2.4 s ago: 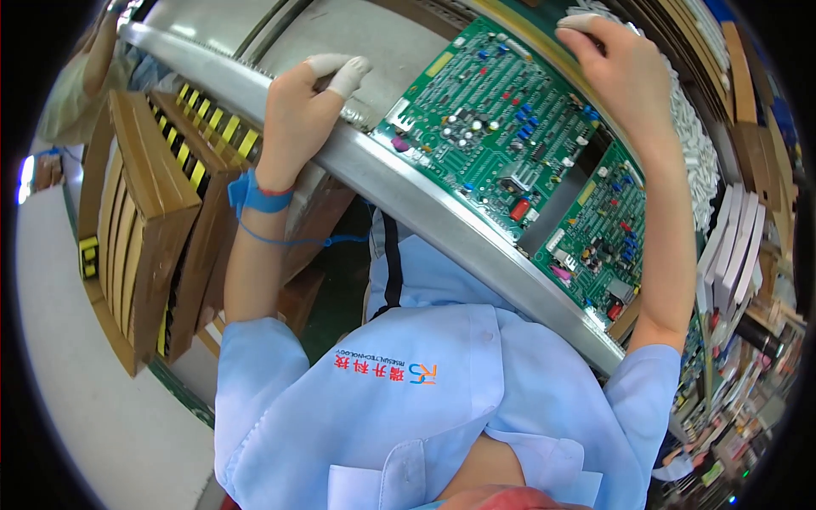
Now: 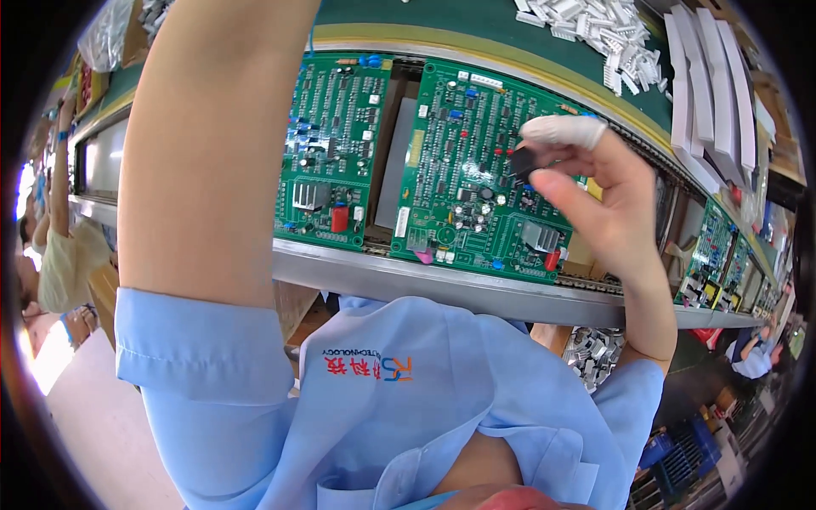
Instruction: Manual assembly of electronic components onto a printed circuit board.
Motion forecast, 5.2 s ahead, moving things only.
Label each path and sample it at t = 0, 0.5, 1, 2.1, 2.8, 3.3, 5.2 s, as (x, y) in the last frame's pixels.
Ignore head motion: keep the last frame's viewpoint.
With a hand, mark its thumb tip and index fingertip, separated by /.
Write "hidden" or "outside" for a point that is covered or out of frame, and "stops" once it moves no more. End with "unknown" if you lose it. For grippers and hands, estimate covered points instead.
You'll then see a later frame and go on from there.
black cube component: (523, 162) (437, 220) (440, 217) (459, 187) (450, 217) (452, 214) hidden
white plastic connector: hidden hidden hidden (383, 159) (358, 178) (373, 168) hidden
right hand: (538, 180)/(531, 131) (456, 231)/(425, 195) (460, 224)/(430, 194) (469, 187)/(466, 167) (468, 224)/(460, 196) (471, 227)/(464, 199) (734, 166)/(734, 145)

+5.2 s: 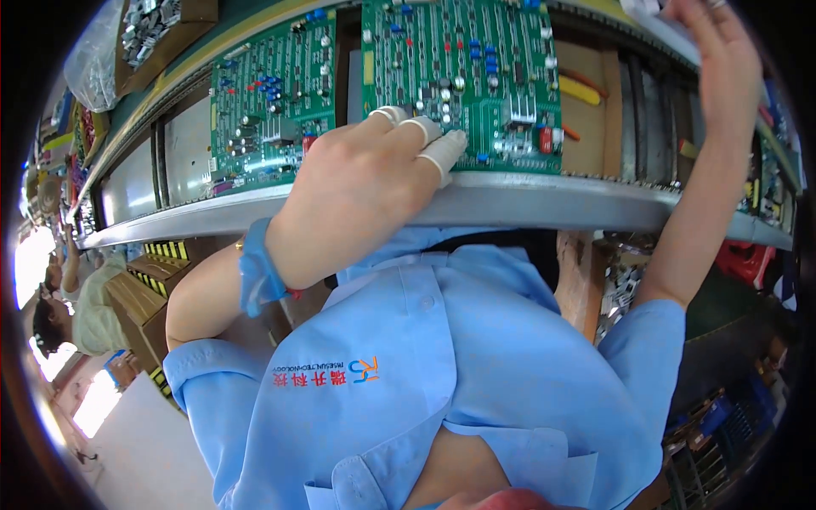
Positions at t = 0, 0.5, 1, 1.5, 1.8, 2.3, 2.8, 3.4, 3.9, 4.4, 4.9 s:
black cube component: hidden (312, 48) (221, 143) (237, 143) (243, 149) stops
white plastic connector: hidden hidden (171, 191) (171, 182) (195, 183) hidden hidden (255, 181) stops
left hand: (419, 173)/(449, 143) (196, 145)/(217, 120) (182, 194)/(182, 175) (182, 184)/(181, 163) (202, 183)/(199, 163) (245, 171)/(238, 121) (259, 173)/(259, 143) (130, 59)/(129, 51) (180, 19)/(181, 8) (177, 17)/(169, 18) (171, 20)/(165, 23)
right hand: outside (327, 51)/(316, 27) (233, 143)/(224, 131) (249, 143)/(244, 130) (234, 128)/(210, 110) (374, 57)/(355, 26) (401, 50)/(381, 19) outside unknown

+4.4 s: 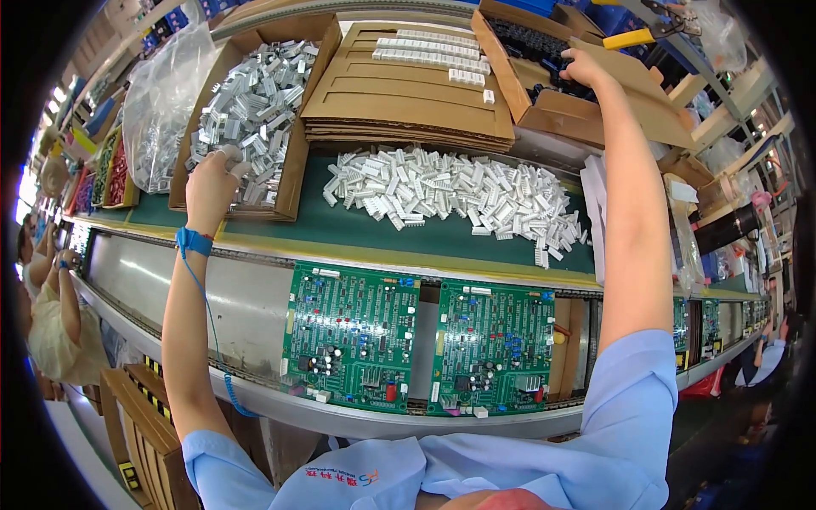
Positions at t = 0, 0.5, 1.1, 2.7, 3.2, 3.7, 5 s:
aluminum heat sink with transistor: hidden hidden hidden (447, 385) (445, 375) (472, 358) (454, 376)
black and blue capacitor: hidden hidden hidden (576, 333) (577, 329) hidden (536, 376)
black and blue capacitor: hidden hidden hidden (584, 352) (585, 348) hidden (548, 390)
left hand: (243, 166)/(235, 159) (238, 167)/(231, 163) (218, 162)/(215, 152) (430, 385)/(468, 371) (432, 381)/(464, 354) (461, 375)/(459, 311) (440, 383)/(472, 349)
right hand: (564, 72)/(560, 50) (540, 59)/(543, 47) (597, 45)/(587, 43) (573, 313)/(557, 318) (575, 316)/(559, 311) (497, 397)/(482, 378) (536, 367)/(518, 346)

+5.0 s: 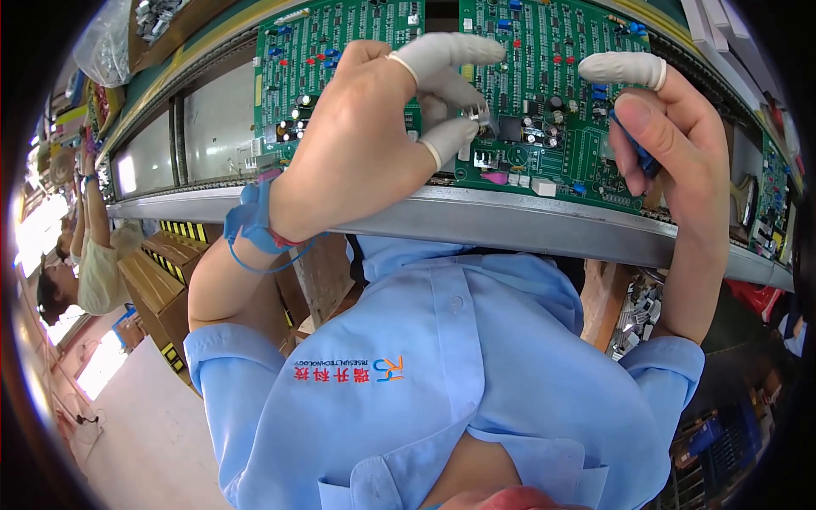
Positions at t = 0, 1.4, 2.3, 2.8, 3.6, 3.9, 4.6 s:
aluminum heat sink with transistor: (479, 116) hidden (513, 137) stops
black and blue capacitor: (625, 127) (640, 105) (600, 122) (536, 160) (529, 159) (545, 162) (527, 163)
black and blue capacitor: (648, 163) hidden (645, 185) hidden hidden (631, 189) (614, 142)
left hand: (452, 125)/(497, 55) (446, 99)/(492, 35) unknown
right hand: (626, 102)/(588, 69) (638, 109)/(612, 85) (621, 136)/(601, 107) (559, 182)/(568, 150) (564, 179)/(566, 151) (583, 171)/(581, 144) (555, 184)/(557, 155)

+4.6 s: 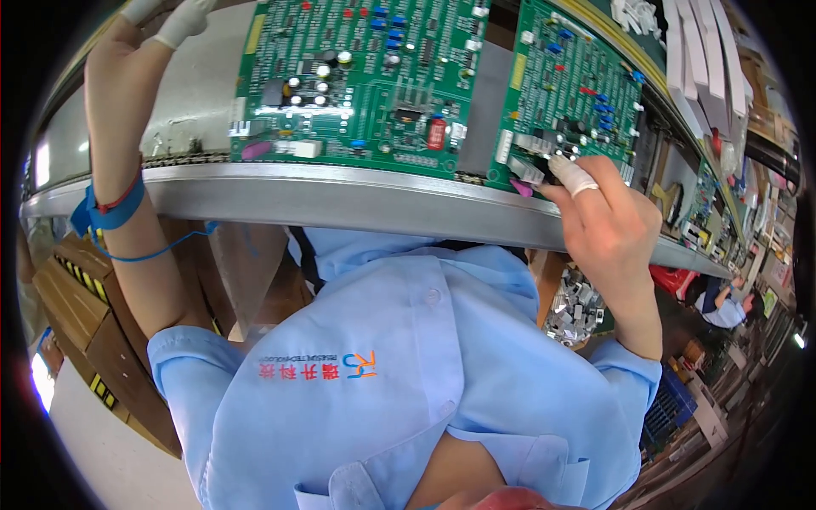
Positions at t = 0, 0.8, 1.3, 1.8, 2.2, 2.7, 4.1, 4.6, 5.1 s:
aluminum heat sink with transistor: hidden (270, 90) (276, 97) (260, 100) (263, 105) hidden hidden (275, 90) (293, 60)
black and blue capacitor: (614, 164) (610, 114) (596, 129) (597, 129) (593, 133) (594, 140) (578, 148) (574, 149) (586, 139)
left hand: (183, 23)/(182, 4) (242, 90)/(253, 69) (246, 109)/(264, 91) (263, 94)/(259, 89) (254, 87)/(268, 80) (245, 108)/(250, 94) (222, 122)/(230, 122) (233, 110)/(258, 90) (237, 98)/(244, 68)
right hand: (553, 189)/(563, 166) (611, 119)/(598, 94) (601, 125)/(579, 89) (596, 125)/(578, 86) (592, 132)/(575, 89) (592, 138)/(577, 98) (578, 151)/(561, 103) (573, 151)/(554, 102) (559, 144)/(555, 98)

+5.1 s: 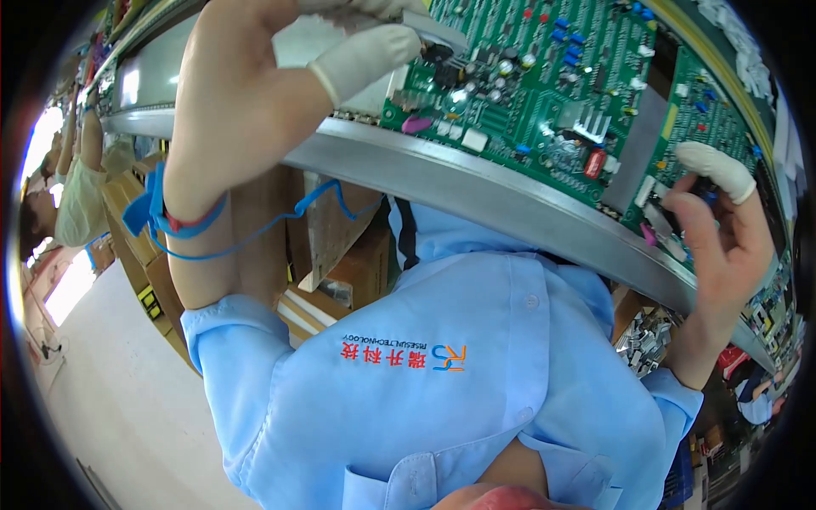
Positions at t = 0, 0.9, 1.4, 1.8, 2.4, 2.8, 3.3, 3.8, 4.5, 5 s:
aluminum heat sink with transistor: (435, 36) (596, 98) (577, 85) (415, 49) (413, 66) (424, 64) (421, 80) (432, 94) (423, 104) (421, 105)
black and blue capacitor: (705, 194) (674, 212) (680, 198) (718, 220) (699, 160) (705, 164) (698, 161) (685, 165) (613, 141) (601, 151)
left hand: (366, 63)/(377, 33) (526, 97)/(518, 41) (510, 78)/(507, 38) (402, 53)/(407, 25) (429, 63)/(439, 46) (418, 64)/(425, 56) (427, 72)/(433, 64) (438, 50)/(464, 24) (394, 83)/(416, 77) (373, 87)/(392, 84)
right hand: (680, 191)/(685, 143) (615, 127)/(655, 104) (611, 123)/(642, 79) (657, 206)/(664, 141) (689, 176)/(674, 102) (690, 180)/(675, 107) (686, 177)/(671, 104) (675, 184)/(660, 102) (614, 172)/(609, 104) (601, 180)/(593, 110)

